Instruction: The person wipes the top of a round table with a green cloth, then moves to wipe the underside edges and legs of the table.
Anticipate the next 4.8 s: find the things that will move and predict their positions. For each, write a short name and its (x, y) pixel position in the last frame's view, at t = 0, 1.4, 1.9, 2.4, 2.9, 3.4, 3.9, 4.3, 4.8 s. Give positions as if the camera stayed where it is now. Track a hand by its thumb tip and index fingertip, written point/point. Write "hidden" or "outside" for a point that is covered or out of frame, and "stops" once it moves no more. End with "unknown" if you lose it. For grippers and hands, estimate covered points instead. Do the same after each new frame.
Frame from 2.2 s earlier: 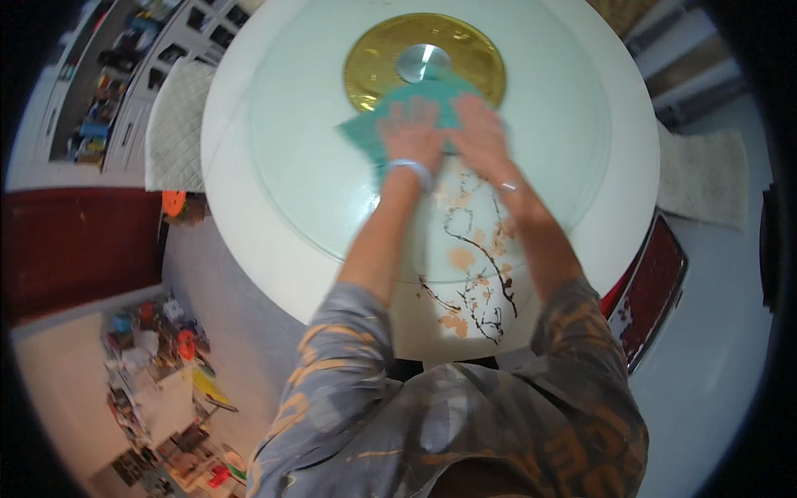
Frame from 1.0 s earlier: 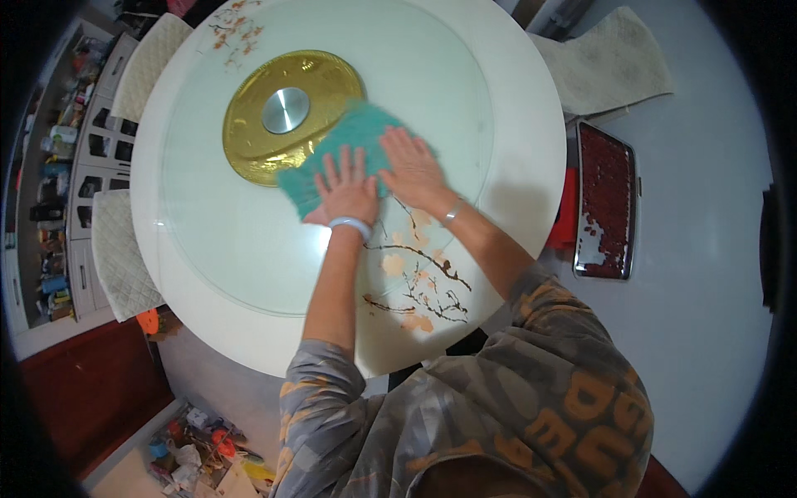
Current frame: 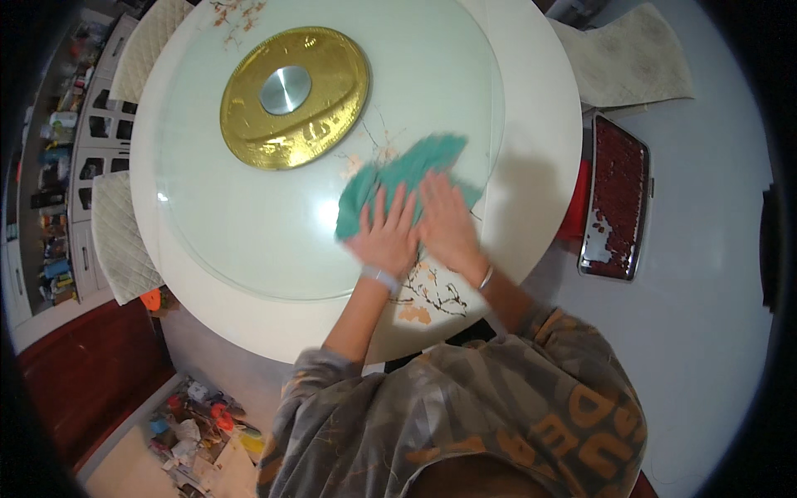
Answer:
green cloth: (405, 187) (416, 126) (366, 205) (362, 193) (418, 133) (322, 233) (422, 67) (342, 158) (430, 148)
left hand: (416, 228)/(411, 196) (448, 161)/(438, 128) (380, 243)/(374, 210) (390, 218)/(385, 182) (433, 169)/(435, 138) (346, 263)/(337, 231) (438, 85)/(437, 58) (358, 187)/(342, 155) (447, 173)/(445, 140)
right hand: (426, 221)/(427, 184) (457, 149)/(463, 113) (387, 241)/(392, 203) (401, 222)/(403, 183) (442, 166)/(456, 131) (358, 272)/(352, 233) (455, 87)/(467, 58) (368, 185)/(360, 151) (457, 163)/(467, 126)

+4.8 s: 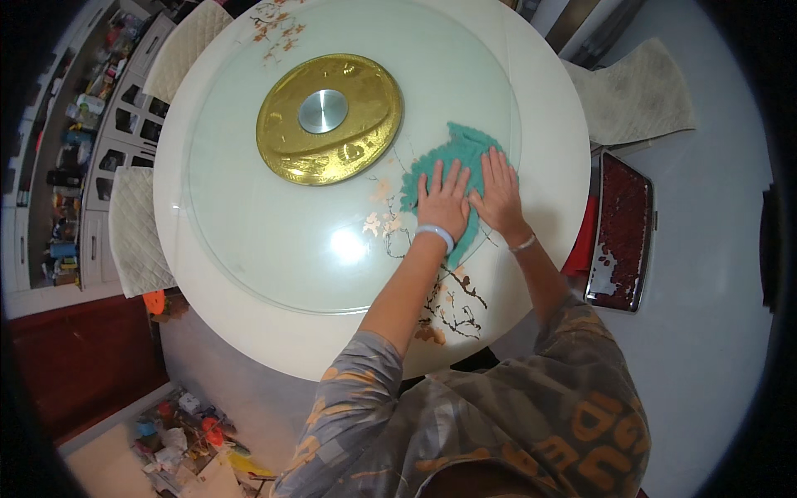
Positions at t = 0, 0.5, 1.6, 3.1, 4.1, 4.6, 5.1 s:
green cloth: (451, 178) (365, 247) (430, 114) (428, 106) (367, 254) (456, 138) (381, 121)
left hand: (465, 202)/(465, 171) (372, 286)/(366, 254) (441, 138)/(438, 112) (455, 119)/(449, 95) (392, 272)/(381, 242) (474, 158)/(476, 131) (393, 140)/(380, 115)
right hand: (474, 193)/(484, 159) (381, 280)/(386, 244) (453, 131)/(465, 102) (462, 121)/(474, 94) (406, 278)/(405, 244) (485, 157)/(500, 130) (401, 132)/(404, 101)

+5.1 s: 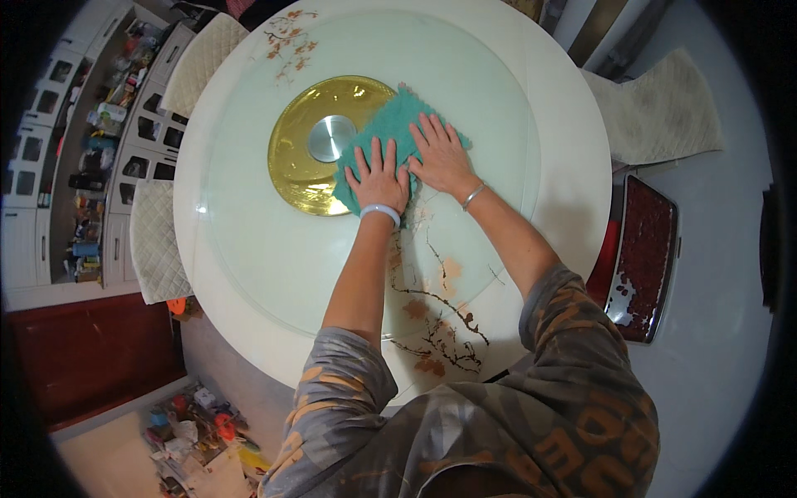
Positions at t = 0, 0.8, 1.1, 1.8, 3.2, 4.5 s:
green cloth: (392, 147) (324, 274) (281, 246) (461, 159) (378, 314) (380, 298)
left hand: (404, 167)/(392, 140) (333, 303)/(321, 277) (290, 254)/(275, 234) (477, 180)/(476, 150) (370, 340)/(353, 328) (356, 302)/(347, 299)
right hand: (414, 158)/(417, 125) (339, 303)/(334, 269) (303, 257)/(295, 224) (491, 186)/(507, 156) (416, 304)/(419, 306) (493, 235)/(488, 254)

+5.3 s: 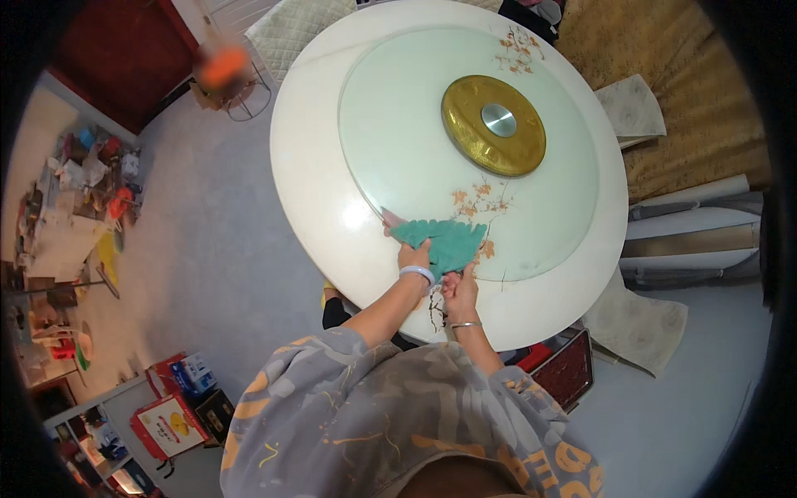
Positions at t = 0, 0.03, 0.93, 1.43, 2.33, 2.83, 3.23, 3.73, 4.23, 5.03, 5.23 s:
green cloth: (441, 243) (441, 243) (416, 221) (453, 245) (432, 231) (438, 237) (423, 222) (457, 249) (429, 233) (445, 249) (416, 226)
left hand: (428, 239)/(420, 235) (427, 238)/(419, 233) (396, 204)/(387, 199) (440, 249)/(432, 241) (417, 224)/(405, 214) (418, 225)/(413, 223) (401, 207)/(394, 199) (438, 245)/(435, 241) (407, 221)/(403, 220) (426, 240)/(421, 234) (392, 212)/(388, 206)
right hand: (472, 261)/(456, 267) (475, 262)/(460, 268) (542, 264)/(530, 273) (475, 265)/(465, 267) (522, 267)/(514, 269) (512, 272)/(508, 276) (556, 264)/(547, 269) (508, 272)/(493, 270) (544, 266)/(531, 267) (515, 270)/(508, 273) (542, 264)/(536, 266)

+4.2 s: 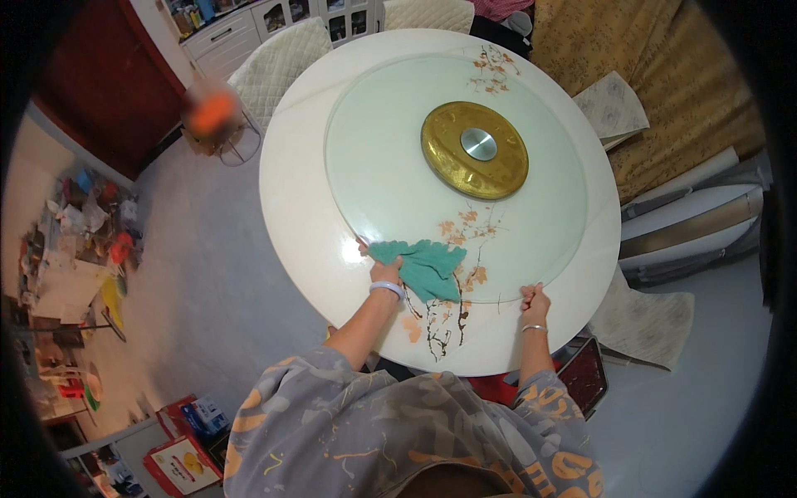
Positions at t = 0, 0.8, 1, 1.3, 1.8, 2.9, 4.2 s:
green cloth: (421, 265) (439, 279) (409, 259) (415, 262) (426, 267) (387, 247) (387, 249)
left hand: (398, 256)/(395, 255) (419, 272)/(415, 267) (383, 249)/(379, 243) (391, 256)/(384, 245) (400, 258)/(391, 245) (366, 228)/(359, 218) (365, 231)/(358, 220)
right hand: (540, 282)/(528, 285) (511, 290)/(505, 294) (538, 280)/(533, 283) (531, 278)/(522, 284) (519, 289)/(513, 294) (543, 284)/(538, 290) (546, 277)/(539, 284)

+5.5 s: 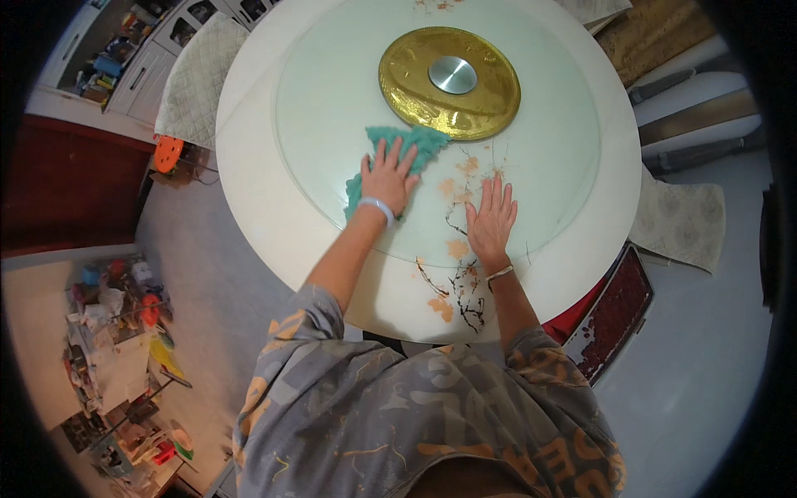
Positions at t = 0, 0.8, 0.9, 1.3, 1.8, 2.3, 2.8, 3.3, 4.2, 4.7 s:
green cloth: (392, 162) (275, 196) (300, 204) (468, 278) (424, 263) (493, 287) (578, 235) (551, 274) (527, 291) (405, 344)
left hand: (414, 177)/(413, 147) (291, 196)/(277, 178) (323, 214)/(311, 192) (486, 302)/(490, 275) (451, 290)/(438, 261) (438, 310)/(435, 281) unknown
right hand: (468, 207)/(489, 184) (470, 203)/(490, 178) (470, 202)/(491, 178) (469, 202)/(487, 177) (494, 304)/(499, 285) (479, 301)/(490, 271) (582, 230)/(602, 223) (560, 277)/(583, 279) (527, 299)/(531, 297) (408, 362)/(408, 348)

